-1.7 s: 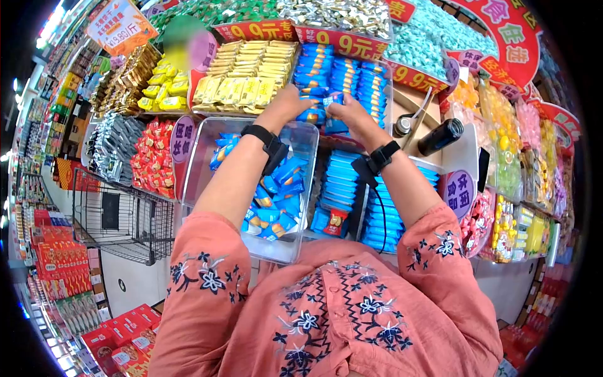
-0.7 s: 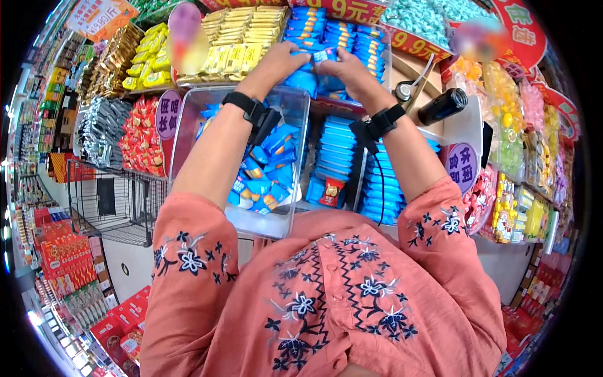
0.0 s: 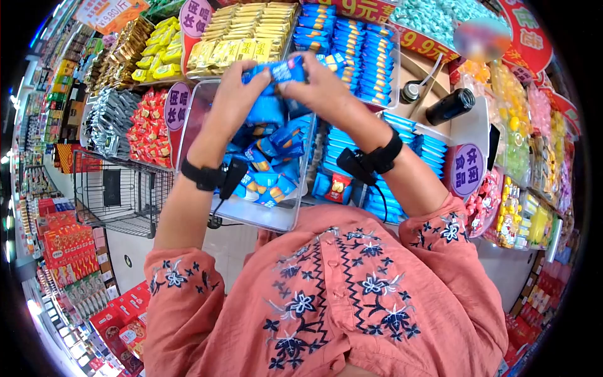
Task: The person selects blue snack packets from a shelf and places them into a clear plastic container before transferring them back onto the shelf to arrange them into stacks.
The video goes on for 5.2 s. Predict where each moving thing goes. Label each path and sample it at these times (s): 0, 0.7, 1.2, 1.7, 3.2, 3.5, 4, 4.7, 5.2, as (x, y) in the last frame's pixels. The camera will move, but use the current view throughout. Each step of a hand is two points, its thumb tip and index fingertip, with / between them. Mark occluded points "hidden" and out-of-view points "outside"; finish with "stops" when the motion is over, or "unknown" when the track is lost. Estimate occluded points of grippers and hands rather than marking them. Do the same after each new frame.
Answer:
bunch of blue snack packets: (273, 87) (270, 109) hidden hidden hidden hidden hidden hidden hidden
bunch of blue snack packets: (313, 30) (313, 30) (313, 30) (310, 31) (312, 33) (310, 33) (316, 33) (317, 24) (247, 43)
left hand: (265, 76)/(251, 63) (268, 100)/(259, 87) (300, 53)/(289, 43) (298, 60)/(297, 60) (305, 40)/(302, 48) (312, 43)/(311, 52) (310, 42)/(305, 51) (316, 30)/(318, 31) (238, 53)/(247, 46)
right hand: (279, 86)/(288, 63) (325, 45)/(331, 25) (311, 30)/(327, 13) (309, 34)/(321, 16) (307, 32)/(321, 24) (305, 33)/(321, 22) (309, 34)/(320, 26) (319, 23)/(323, 17) (253, 53)/(251, 34)

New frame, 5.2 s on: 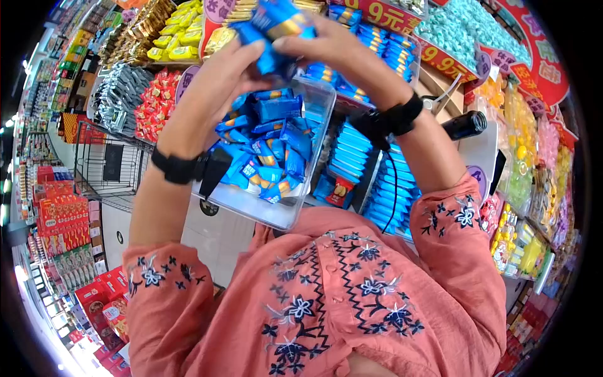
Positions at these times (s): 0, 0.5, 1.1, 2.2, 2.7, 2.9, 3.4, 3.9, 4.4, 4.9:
bunch of blue snack packets: (273, 36) (211, 149) (236, 149) hidden hidden hidden hidden hidden hidden hidden
blue snack packet: (359, 45) (359, 45) (351, 77) hidden hidden hidden hidden hidden hidden hidden
left hand: (262, 44)/(272, 38) (204, 159)/(209, 152) (245, 178)/(237, 160) (271, 130)/(266, 113) (298, 142)/(294, 129) (301, 143)/(297, 131) (301, 148)/(299, 134) (301, 149)/(298, 137) (295, 149)/(292, 138) (293, 148)/(290, 136)
right hand: (279, 47)/(278, 27) (219, 162)/(220, 136) (354, 69)/(347, 51) (304, 96)/(310, 71) (418, 82)/(417, 80) (417, 85)/(418, 76) (407, 85)/(410, 78) (407, 84)/(408, 81) (414, 55)/(416, 55) (410, 80)/(411, 76)

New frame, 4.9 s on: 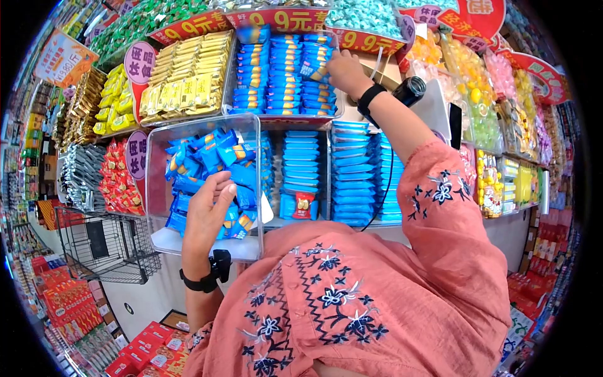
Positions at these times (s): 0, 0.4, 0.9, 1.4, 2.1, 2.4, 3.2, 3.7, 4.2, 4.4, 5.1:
small bunch of blue snack packets: (316, 64) (315, 63) (234, 85) (234, 150) stops
left hand: (232, 188)/(228, 176) (230, 191)/(227, 179) (227, 193)/(223, 181) (225, 198)/(221, 186) (230, 196)/(225, 185) (233, 193)/(228, 182) (233, 196)/(229, 185) (235, 203)/(227, 190) (240, 210)/(230, 194) (243, 211)/(232, 193) (250, 213)/(239, 196)
right hand: (334, 74)/(333, 70) (336, 67)/(335, 65) (262, 97)/(256, 85) (316, 77)/(310, 63) (322, 103)/(317, 82) (317, 105)/(311, 84) (323, 108)/(310, 79) (307, 78)/(302, 60) (305, 59)/(293, 53) (304, 59)/(292, 52) (302, 67)/(290, 62)

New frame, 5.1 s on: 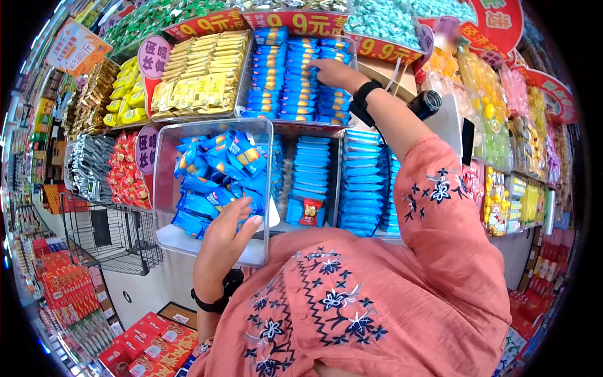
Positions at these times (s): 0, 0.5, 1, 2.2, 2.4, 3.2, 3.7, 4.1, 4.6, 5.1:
right hand: (319, 73)/(307, 66) (316, 82)/(304, 79) (311, 87)/(304, 92) (349, 96)/(348, 93) (345, 93)/(345, 93) (332, 107)/(329, 86) (318, 104)/(329, 86) (317, 106)/(325, 86) (311, 97)/(322, 86) (306, 92)/(316, 90)

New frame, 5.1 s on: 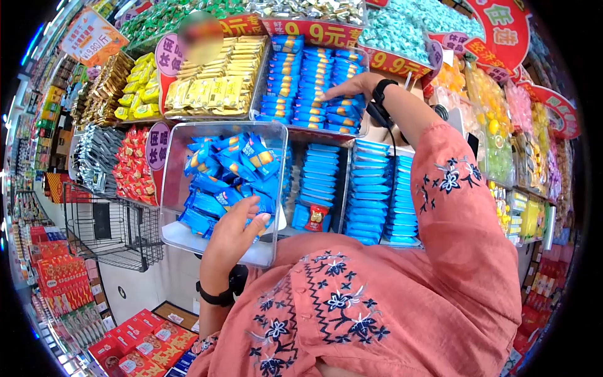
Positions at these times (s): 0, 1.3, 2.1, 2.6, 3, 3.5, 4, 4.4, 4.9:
clear plastic container: (226, 191) (227, 193) (223, 191) (180, 165) (182, 93) (192, 75) (196, 73) stops
small bunch of blue snack packets: (345, 106) (280, 111) hidden hidden hidden hidden hidden hidden hidden
left hand: (266, 218)/(256, 201) (205, 241)/(219, 237) (204, 249)/(217, 242) (156, 239)/(167, 231) (147, 150)/(159, 148) (156, 115)/(170, 111) (152, 108)/(172, 113) (201, 147)/(212, 147) (316, 120)/(316, 91)
right hand: (321, 101)/(329, 99) (284, 130)/(284, 108) (266, 194)/(275, 167) (228, 162)/(232, 130) (213, 74)/(226, 74) (223, 48)/(231, 52) (222, 46)/(234, 48) (294, 66)/(296, 66) (355, 118)/(359, 110)

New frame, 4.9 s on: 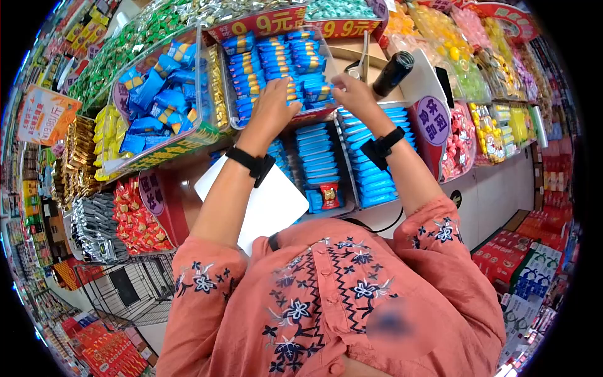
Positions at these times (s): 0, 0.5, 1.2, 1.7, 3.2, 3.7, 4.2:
left hand: (298, 104)/(287, 78) (292, 113)/(285, 78) (296, 105)/(284, 74) (281, 111)/(270, 77) (291, 106)/(281, 75) (295, 103)/(282, 77) (295, 111)/(283, 79)
right hand: (332, 90)/(332, 81) (325, 100)/(323, 87) (309, 95)/(308, 81) (293, 101)/(288, 74) (285, 78)/(289, 70) (288, 65)/(289, 81) (285, 71)/(292, 80)

